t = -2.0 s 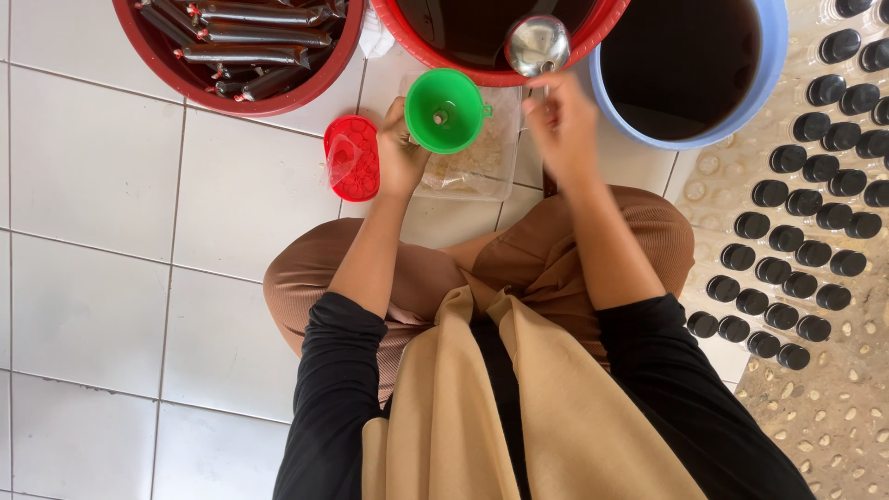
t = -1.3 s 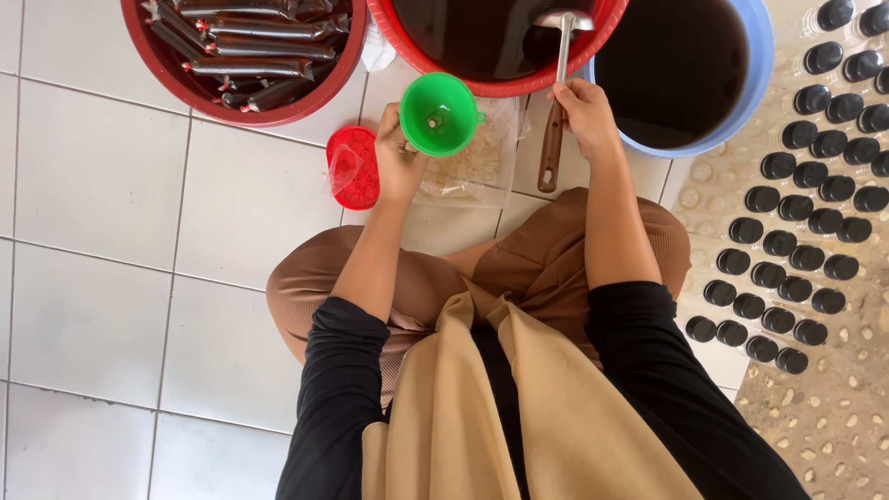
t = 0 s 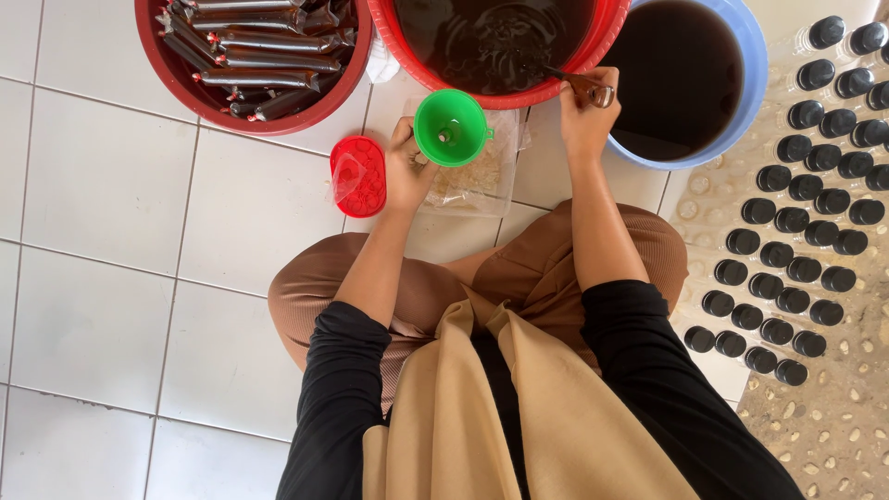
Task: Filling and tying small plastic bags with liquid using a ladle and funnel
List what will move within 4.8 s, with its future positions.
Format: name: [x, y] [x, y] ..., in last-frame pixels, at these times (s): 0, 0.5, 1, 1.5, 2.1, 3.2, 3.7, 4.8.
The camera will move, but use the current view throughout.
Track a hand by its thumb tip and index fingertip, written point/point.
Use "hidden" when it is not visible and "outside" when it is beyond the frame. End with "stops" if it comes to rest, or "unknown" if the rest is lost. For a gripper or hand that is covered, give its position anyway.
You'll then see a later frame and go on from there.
steel ladle with wooden handle: [561, 75] [564, 82] [581, 78] [572, 80] [552, 108] [528, 138] [521, 145] [484, 147]
green plastic funnel: [450, 128] [453, 129] [451, 116] [457, 117] [458, 122] [454, 126] [446, 126] [410, 90]
left hand: [443, 148]/[442, 144] [444, 149]/[441, 149] [441, 142]/[439, 140] [450, 145]/[445, 142] [453, 140]/[444, 138] [448, 130]/[439, 138] [446, 127]/[436, 140] [426, 122]/[421, 115]
right hand: [568, 83]/[585, 81] [581, 76]/[580, 76] [619, 79]/[610, 80] [613, 78]/[604, 82] [597, 97]/[591, 101] [592, 165]/[589, 162] [569, 192]/[573, 183] [490, 189]/[473, 182]

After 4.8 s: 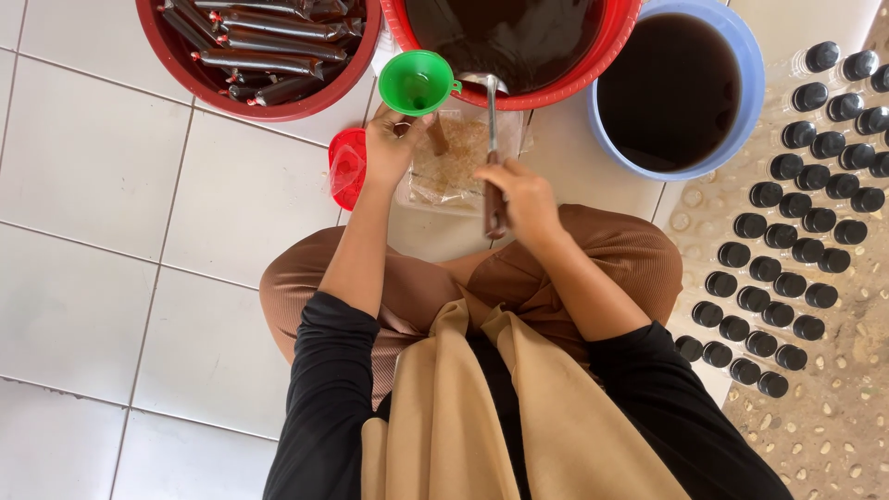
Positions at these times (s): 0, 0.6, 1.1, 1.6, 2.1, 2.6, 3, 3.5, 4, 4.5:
steel ladle with wooden handle: [492, 143] [481, 150] [477, 127] stops
green plastic funnel: [415, 83] [445, 103] [475, 133] [462, 136] [442, 143] stops
narrow clear plastic bag: [438, 136] [438, 147] [459, 170] [452, 158] [481, 158] [582, 118] [577, 77] [560, 72] [561, 70] [596, 105]
left hand: [430, 116]/[425, 109] [450, 128]/[443, 125] [468, 155]/[462, 155] [448, 152]/[452, 152] [479, 146]/[496, 138] [554, 127]/[571, 95] [557, 46]/[596, 76] [546, 34]/[569, 78] [548, 44]/[563, 76] [602, 89]/[599, 69]
right hand: [491, 187]/[475, 179] [467, 195]/[461, 179] [470, 146]/[481, 150] [462, 160]/[472, 158] [488, 159]/[486, 156] [594, 115]/[588, 124] [594, 77]/[590, 83] [570, 68]/[574, 77] [569, 68]/[571, 74] [596, 82]/[594, 82]

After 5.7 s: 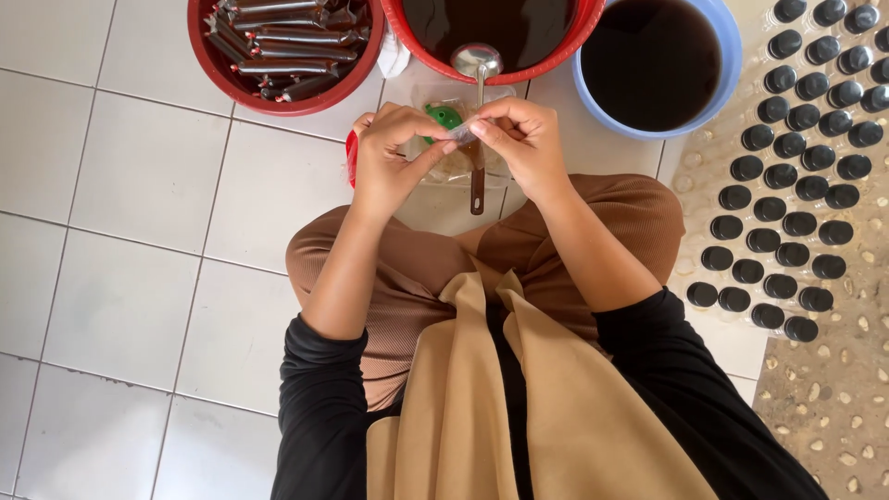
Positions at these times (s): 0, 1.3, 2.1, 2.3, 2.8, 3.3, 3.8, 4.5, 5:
narrow clear plastic bag: [469, 149] [459, 165] [426, 169] [466, 105] [511, 235] [522, 217] [491, 198] [537, 90] [491, 195]
red rubber band: hidden [474, 139] [495, 129] [508, 124] hidden hidden hidden hidden hidden
left hand: [455, 143]/[448, 137] [464, 159]/[464, 156] [442, 127]/[436, 128] [473, 108]/[464, 100] [527, 146]/[531, 145] [542, 130]/[532, 130] [514, 135]/[506, 135] [481, 146]/[479, 146] [505, 197]/[499, 196]
right hand: [465, 122]/[467, 116] [486, 151]/[480, 111] [564, 113]/[556, 111] [592, 138]/[578, 130] [494, 183]/[497, 182] [537, 164]/[520, 162] [539, 167]/[548, 168] [517, 137]/[519, 110] [502, 179]/[520, 124]

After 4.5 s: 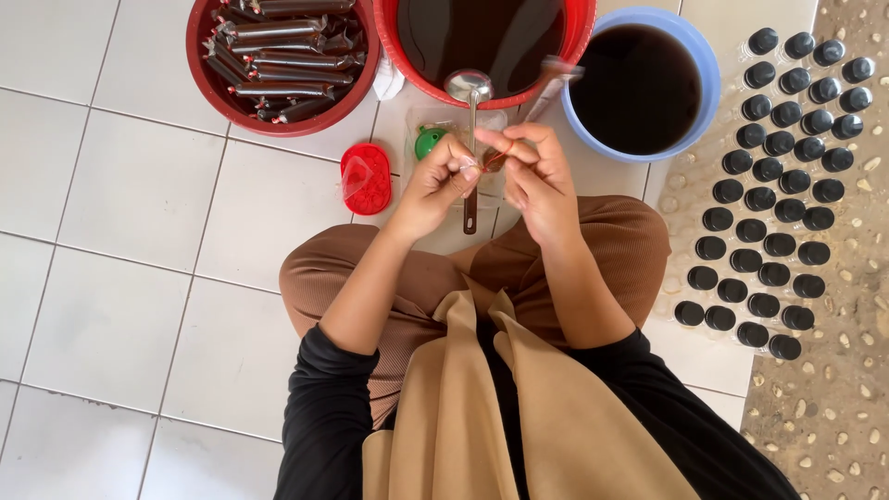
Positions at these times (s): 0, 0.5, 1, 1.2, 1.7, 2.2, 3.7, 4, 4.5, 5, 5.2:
narrow clear plastic bag: [528, 118] [485, 216] [458, 211] [458, 175] [455, 198] [466, 209] [456, 184] [456, 181] [451, 176] [459, 182] [467, 188]
red rubber band: hidden hidden hidden hidden hidden hidden [438, 162] [438, 141] [448, 142] [463, 164] [464, 172]
left hand: [475, 170]/[473, 171] [498, 219]/[492, 218] [490, 161]/[491, 168] [466, 138]/[464, 138] [446, 171]/[438, 180] [453, 177]/[445, 179] [429, 158]/[444, 163] [441, 152]/[445, 120] [453, 147]/[448, 126] [471, 173]/[467, 159] [475, 181]/[470, 170]
right hand: [509, 162]/[511, 137] [495, 202]/[512, 149] [465, 185]/[484, 146] [456, 162]/[476, 130] [445, 183]/[451, 151] [453, 195]/[457, 165] [464, 163]/[459, 167] [465, 159]/[461, 164] [458, 165]/[450, 172] [465, 165]/[474, 170] [465, 167]/[466, 167]

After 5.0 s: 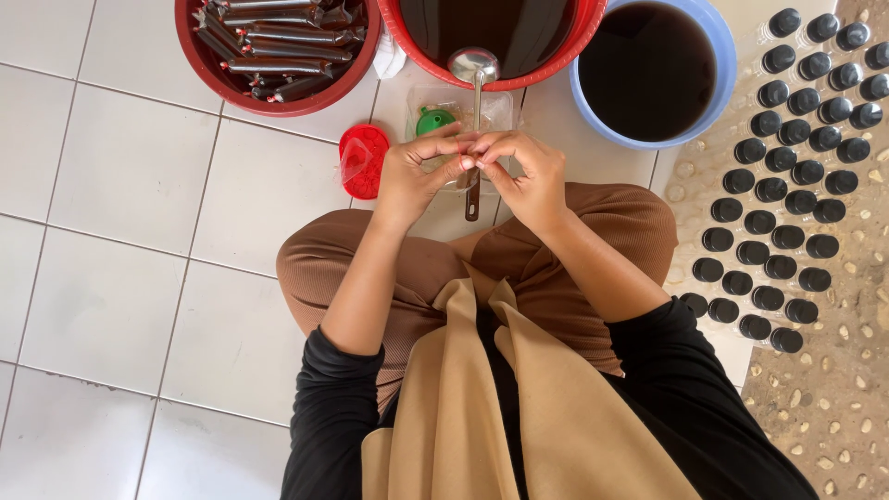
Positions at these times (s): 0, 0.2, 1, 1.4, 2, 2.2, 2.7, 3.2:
narrow clear plastic bag: [465, 174] [473, 180] [464, 199] [469, 169] [464, 169] [457, 170] [467, 170] [469, 156]
red rubber band: [469, 154] [470, 163] [482, 153] [488, 148] [461, 139] [463, 137] [468, 144] [472, 147]
left hand: [477, 164]/[473, 148] [482, 173]/[477, 161] [474, 184]/[470, 181] [465, 146]/[465, 148] [450, 129]/[449, 136] [456, 134]/[456, 141] [459, 136]/[459, 146] [461, 133]/[464, 141]
right hand: [472, 155]/[482, 161] [472, 158]/[473, 158] [469, 166]/[456, 171] [508, 143]/[498, 142] [452, 146]/[452, 124] [454, 147]/[462, 134] [488, 141]/[488, 143] [510, 154]/[519, 130]

